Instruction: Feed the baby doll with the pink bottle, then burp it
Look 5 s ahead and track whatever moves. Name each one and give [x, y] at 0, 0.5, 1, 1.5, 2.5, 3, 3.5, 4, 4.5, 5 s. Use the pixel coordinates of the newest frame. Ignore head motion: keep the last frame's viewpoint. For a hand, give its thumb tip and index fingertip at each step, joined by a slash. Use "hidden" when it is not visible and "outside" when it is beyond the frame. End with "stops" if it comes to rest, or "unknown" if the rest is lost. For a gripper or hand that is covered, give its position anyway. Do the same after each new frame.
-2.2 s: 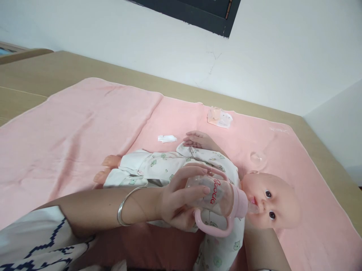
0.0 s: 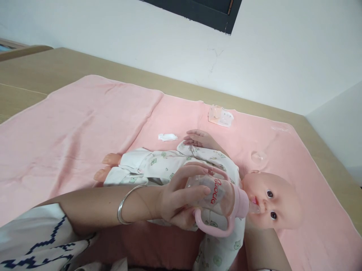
left hand: [199, 214]/[212, 201] [198, 215]/[211, 200] [197, 218]/[213, 197] [199, 213]/[213, 194] [199, 210]/[215, 192] unknown
right hand: [204, 196]/[211, 157] [225, 192]/[212, 167] [244, 208]/[230, 179] [246, 206]/[233, 170] [246, 196]/[224, 155] [191, 136]/[188, 134] [190, 135]/[187, 133] [190, 135]/[187, 134] [220, 164]/[194, 134] [253, 210]/[227, 160]

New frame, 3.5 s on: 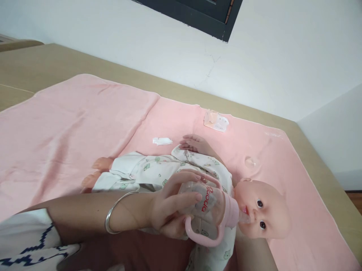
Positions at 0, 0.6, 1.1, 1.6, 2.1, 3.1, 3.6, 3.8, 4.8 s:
right hand: [185, 141]/[182, 138] [185, 140]/[183, 138] [212, 173]/[188, 141] [245, 217]/[221, 166] [231, 212]/[221, 175] [206, 177]/[198, 149] [185, 141]/[181, 136] stops

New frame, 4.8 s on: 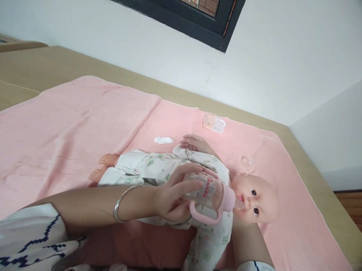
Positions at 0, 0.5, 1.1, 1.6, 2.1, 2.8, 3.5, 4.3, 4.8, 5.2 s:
pink baby bottle: [209, 195] [209, 195] [209, 195] [211, 197] [157, 90] [156, 125] [153, 125] [153, 125] [154, 126] [150, 144]
baby doll in white pajamas: [187, 163] [188, 163] [188, 163] [188, 164] [190, 187] [191, 187] [191, 188] [189, 189] stops
left hand: [192, 208]/[207, 187] [193, 207]/[208, 185] [193, 207]/[208, 187] [199, 210]/[211, 188] [165, 115]/[153, 92] [156, 128]/[161, 128] [153, 123]/[158, 123] [130, 93]/[129, 91] [145, 109]/[150, 118] [136, 135]/[161, 135]

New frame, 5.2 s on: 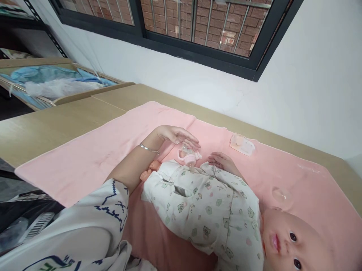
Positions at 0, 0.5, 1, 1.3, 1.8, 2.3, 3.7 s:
pink baby bottle: [187, 155] [190, 156] [193, 141] [191, 137] stops
folded white tissue: [198, 156] [198, 156] [198, 156] [198, 156] [198, 156] [198, 156] [193, 137]
left hand: [180, 147]/[195, 149] [182, 159]/[197, 156] [195, 148]/[198, 142] [194, 138]/[197, 137] [193, 133]/[196, 130] [186, 128]/[186, 125] [196, 139]/[198, 138]

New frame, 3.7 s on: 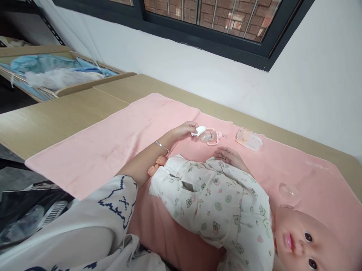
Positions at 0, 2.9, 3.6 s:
folded white tissue: [199, 131] [205, 154] [205, 154]
left hand: [202, 133]/[203, 132] [216, 140]/[215, 134] [212, 136]/[213, 129]

